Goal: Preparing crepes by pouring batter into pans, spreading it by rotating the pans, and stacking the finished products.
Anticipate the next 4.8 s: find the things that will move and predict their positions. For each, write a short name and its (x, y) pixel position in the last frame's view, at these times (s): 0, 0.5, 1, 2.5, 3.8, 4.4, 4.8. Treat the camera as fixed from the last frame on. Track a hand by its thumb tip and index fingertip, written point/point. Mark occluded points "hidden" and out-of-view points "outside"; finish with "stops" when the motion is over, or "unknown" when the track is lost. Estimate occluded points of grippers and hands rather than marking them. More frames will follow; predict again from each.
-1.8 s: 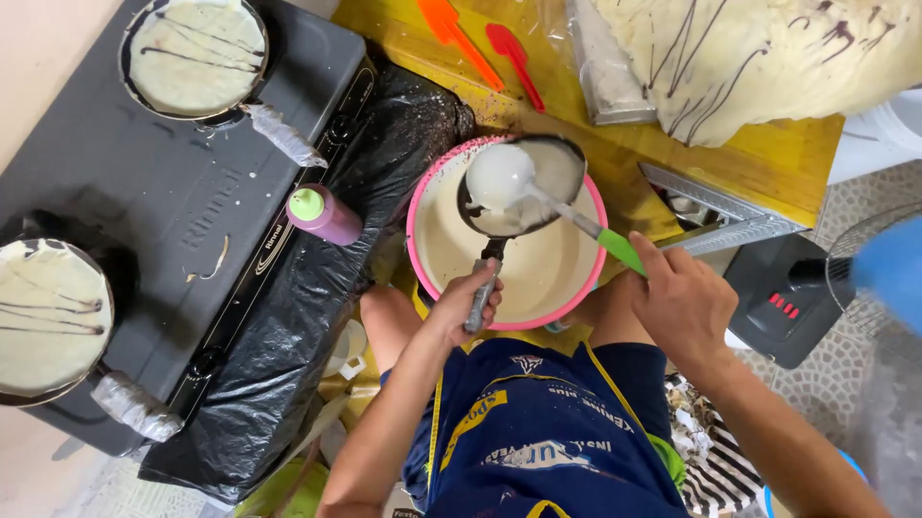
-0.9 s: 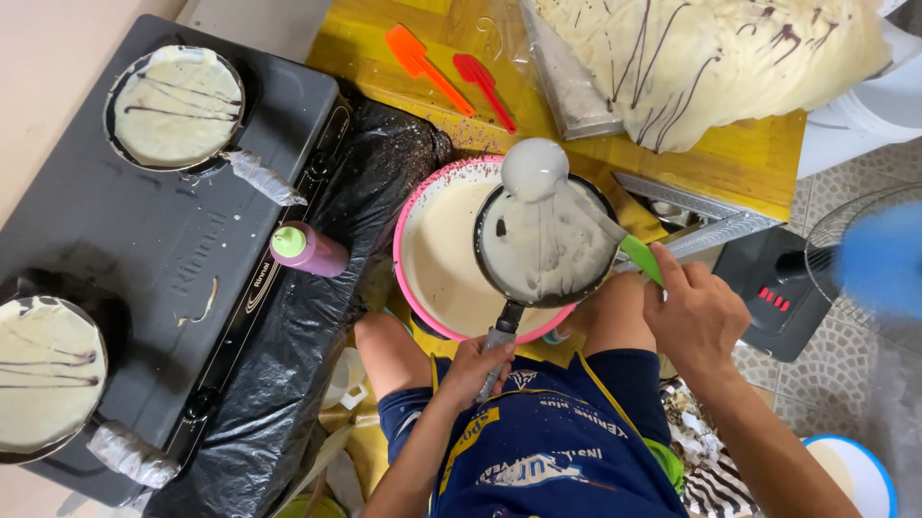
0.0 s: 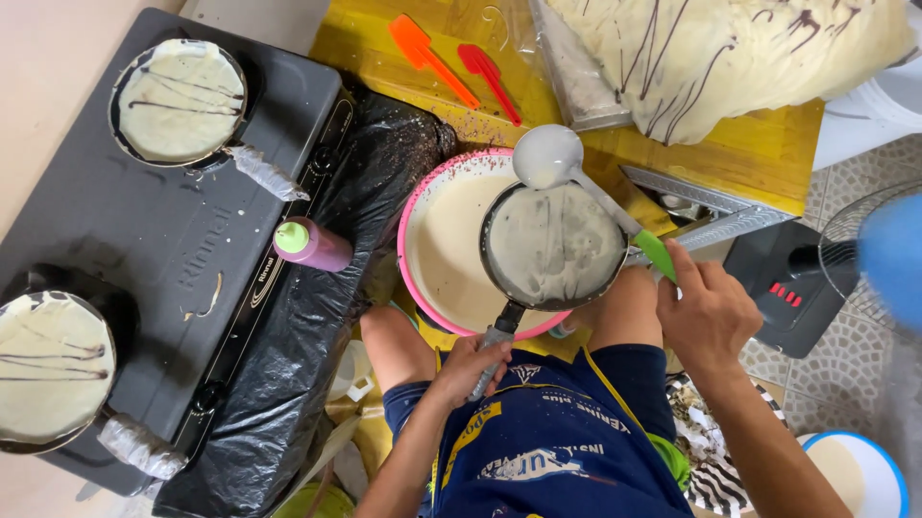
small black crepe pan with wrapped handle: (552, 245) (537, 248) (492, 248) (164, 268) (57, 372) stops
small black crepe pan with wrapped handle: (46, 371) (46, 371) (46, 371) outside (688, 21) (210, 338) (282, 337)
metal ladle with green handle: (598, 197) (595, 207) (579, 269) (580, 316) stops
purple squeeze bottle with green cap: (314, 245) (314, 245) (314, 245) (314, 245) (314, 245) (314, 245) (369, 249)
left hand: (510, 343)/(505, 358) (494, 338)/(494, 355) (442, 335)/(418, 346) (228, 386)/(249, 392) unknown
right hand: (680, 268)/(671, 240) (669, 280)/(664, 254) (626, 306)/(624, 289) (24, 448)/(41, 449) (691, 160)/(727, 109) (370, 304)/(397, 297) (356, 268)/(365, 217)

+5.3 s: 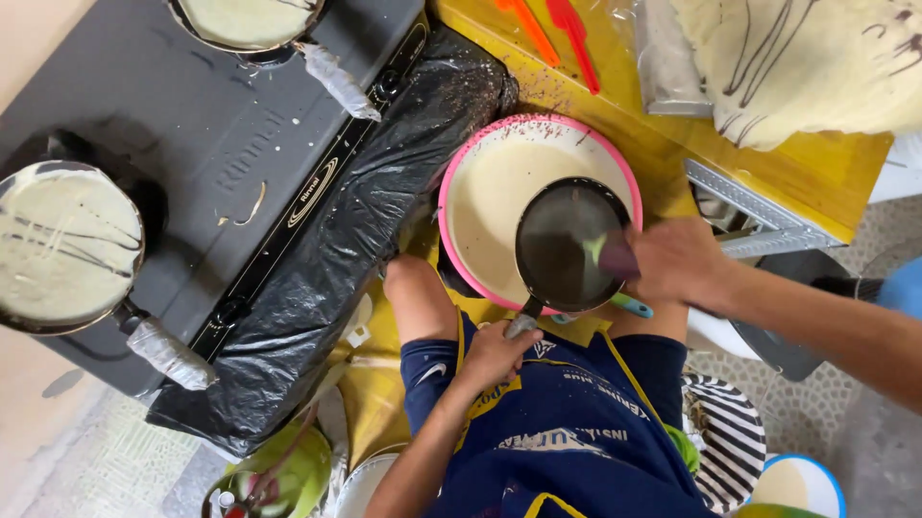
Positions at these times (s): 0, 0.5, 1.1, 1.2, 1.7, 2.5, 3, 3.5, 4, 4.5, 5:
small black crepe pan with wrapped handle: (575, 246) (531, 203) (259, 238) (364, 210) (501, 207) (508, 174) (490, 176) (563, 168) (597, 196) (617, 201) (618, 201)
metal ladle with green handle: (625, 302) (625, 302) (625, 302) (626, 290) (627, 228) (593, 191) (593, 152) (612, 178) (658, 182) (708, 177) (695, 169)
purple squeeze bottle with green cap: (622, 255) (664, 220) (395, 201) (386, 198) (344, 181) stops
left hand: (537, 331)/(523, 345) (501, 307)/(496, 318) (367, 375)/(364, 378) (402, 353)/(400, 368) (471, 291)/(447, 300) (473, 244)/(470, 270) (472, 267)/(489, 288) (520, 235)/(525, 265) (547, 270)/(529, 286) (562, 301)/(560, 316) (563, 301)/(561, 319)
right hand: (631, 279)/(633, 239) (624, 227)/(648, 191) (390, 221)/(399, 169) (477, 243)/(481, 215) (669, 249)/(670, 244) (665, 237)/(660, 211) (671, 218)/(658, 189) (687, 242)/(676, 214) (692, 260)/(700, 231) (752, 255)/(756, 224) (748, 253)/(746, 211)

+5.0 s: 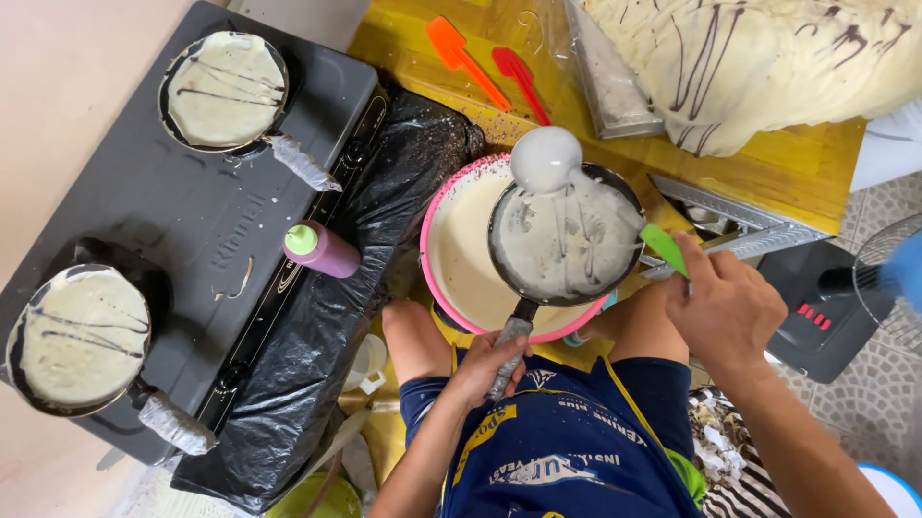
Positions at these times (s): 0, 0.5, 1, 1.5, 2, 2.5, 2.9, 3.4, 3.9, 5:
small black crepe pan with wrapped handle: (565, 236) (561, 240) (556, 219) (512, 220) (456, 211) (351, 228) (269, 246) (218, 297) (112, 309) (237, 87)
small black crepe pan with wrapped handle: (225, 92) (225, 92) (225, 92) (225, 92) (225, 92) (225, 92) (225, 92) (225, 92) (225, 92) (823, 72)
metal ladle with green handle: (606, 206) (620, 201) (667, 193) (645, 195) (570, 307) (585, 280) (561, 300) (555, 316) (580, 315) (580, 315)
left hand: (524, 337)/(528, 354) (495, 325)/(487, 342) (466, 322)/(464, 338) (464, 324)/(446, 353) (467, 353)/(466, 349) (407, 371)/(409, 373) (356, 373)/(363, 378) (322, 406)/(335, 409) (242, 396)/(267, 396) (243, 171)/(262, 179)
right hand: (692, 272)/(680, 233) (703, 266)/(690, 242) (730, 284)/(730, 259) (702, 281)/(719, 253) (615, 345)/(613, 307) (641, 322)/(639, 346) (606, 332)/(606, 315) (573, 331)/(575, 325) (321, 163)/(340, 154) (732, 226)/(753, 221)

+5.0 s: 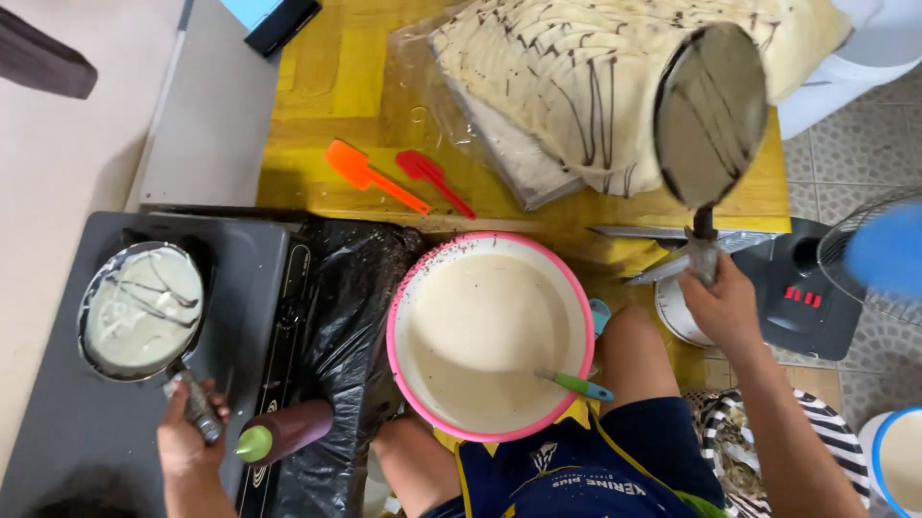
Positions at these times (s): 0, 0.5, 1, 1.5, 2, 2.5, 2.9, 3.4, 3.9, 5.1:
small black crepe pan with wrapped handle: (709, 115) (647, 95) (238, 379) (137, 468) stops
metal ladle with green handle: (568, 381) (568, 381) (568, 381) (568, 381) (568, 381) (558, 396) (536, 393) (499, 379) (479, 410) (465, 408)
orange spatula: (372, 176) (372, 176) (372, 176) (372, 176) (372, 176) (372, 176) (362, 182) (558, 346) (513, 377) (501, 365)
left hand: (178, 384)/(202, 379) (145, 457)/(117, 471) outside outside (530, 467)/(514, 459) (626, 398)/(578, 375) (573, 419)/(529, 395) (501, 406)/(504, 417) (481, 474)/(491, 490) (471, 471)/(491, 480)
right hand: (682, 277)/(701, 267) (668, 232)/(702, 186) (416, 437)/(413, 464) (217, 505)/outside (441, 273)/(432, 258) (441, 213)/(438, 189) (411, 222)/(391, 194) (594, 369)/(588, 347) (571, 397)/(558, 378) (543, 387)/(533, 370)

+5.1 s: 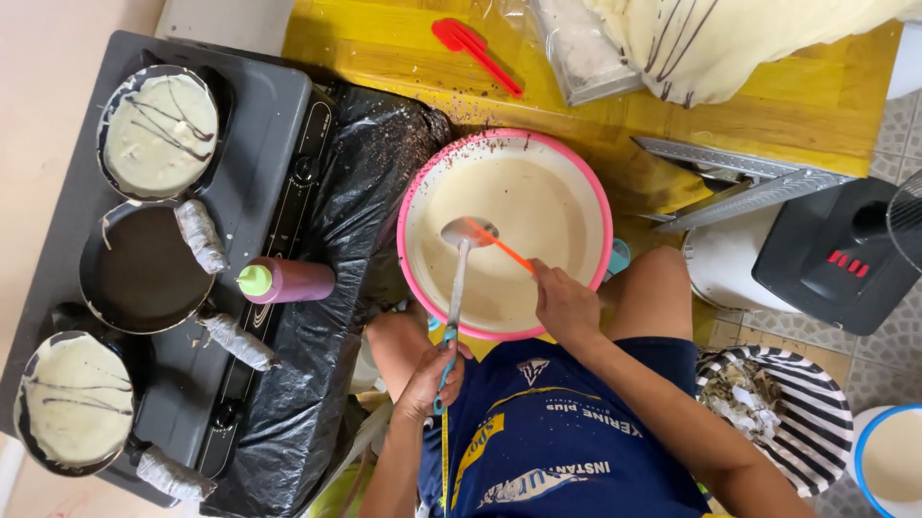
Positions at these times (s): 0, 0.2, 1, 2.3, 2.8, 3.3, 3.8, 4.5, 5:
small black crepe pan with wrapped handle: (148, 268) (148, 268) (148, 268) (148, 268) (148, 268) (148, 268) (148, 272) (297, 303) (473, 298)
metal ladle with green handle: (458, 288) (459, 291) (478, 298) (471, 303) (504, 323) (501, 338) (497, 354) stops
purple squeeze bottle with green cap: (287, 281) (287, 281) (287, 281) (287, 281) (287, 281) (287, 281) (303, 262) (530, 330) (565, 273)
orange spatula: (501, 246) (516, 227) (525, 250) (574, 175) (402, 39) (404, 63) stops
left hand: (453, 341)/(470, 355) (450, 347)/(467, 360) (460, 335)/(444, 341) (443, 356)/(441, 322) (531, 349)/(532, 353) (492, 345)/(485, 330) (252, 317)/(273, 311) (383, 422)/(383, 424) (502, 388)/(487, 408)
right hand: (538, 279)/(532, 263) (550, 268)/(548, 253) (584, 261)/(560, 247) (616, 191)/(604, 175) (449, 90)/(434, 49) (334, 342)/(332, 327) (296, 285)/(304, 230) (508, 370)/(504, 285) (575, 320)/(579, 272)

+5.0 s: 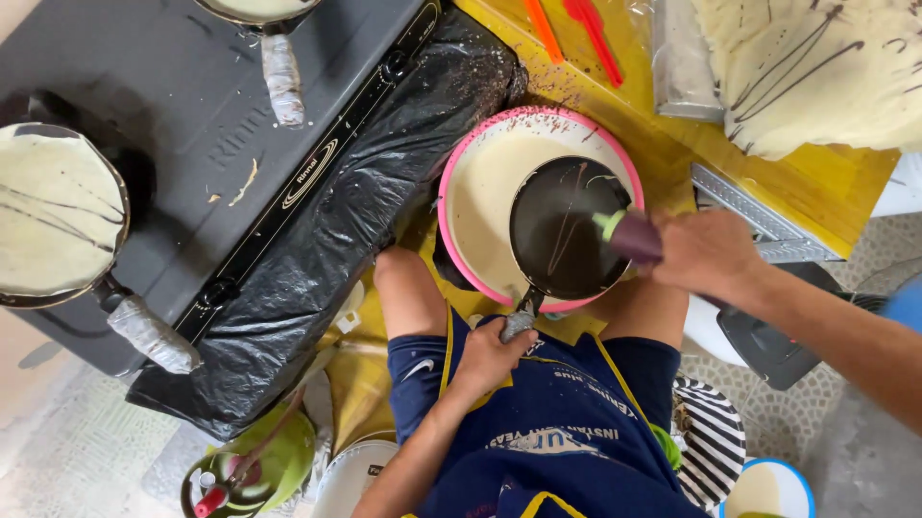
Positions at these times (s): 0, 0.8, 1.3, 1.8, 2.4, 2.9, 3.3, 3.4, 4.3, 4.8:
small black crepe pan with wrapped handle: (573, 229) (147, 222) (482, 116) (752, 340) (794, 406) (520, 145) (477, 158) (480, 164) (499, 186) (535, 181)
metal ladle with green handle: (516, 308) (516, 308) (516, 308) (516, 308) (516, 308) (516, 308) (516, 308) (513, 318) (631, 240) (591, 213)
purple squeeze bottle with green cap: (641, 240) (344, 155) (338, 158) stops
red spatula: (594, 35) (594, 35) (583, 21) (738, 400) (810, 459) (622, 113) (602, 16) stops
left hand: (533, 334)/(511, 349) (333, 361)/(329, 369) (449, 273)/(440, 291) (640, 359)/(613, 356) (678, 408)/(637, 384) (487, 308)/(477, 321) (450, 286)/(442, 312) (450, 284)/(443, 312) (452, 282)/(428, 293) (477, 256)/(473, 280)
right hand: (639, 284)/(651, 244) (337, 192)/(355, 124) (604, 72)/(601, 38) (725, 420)/(732, 403) (764, 472)/(771, 469) (628, 166)/(632, 136) (538, 236)/(533, 238) (513, 284)/(509, 284) (696, 272)/(694, 245) (662, 266)/(665, 235)

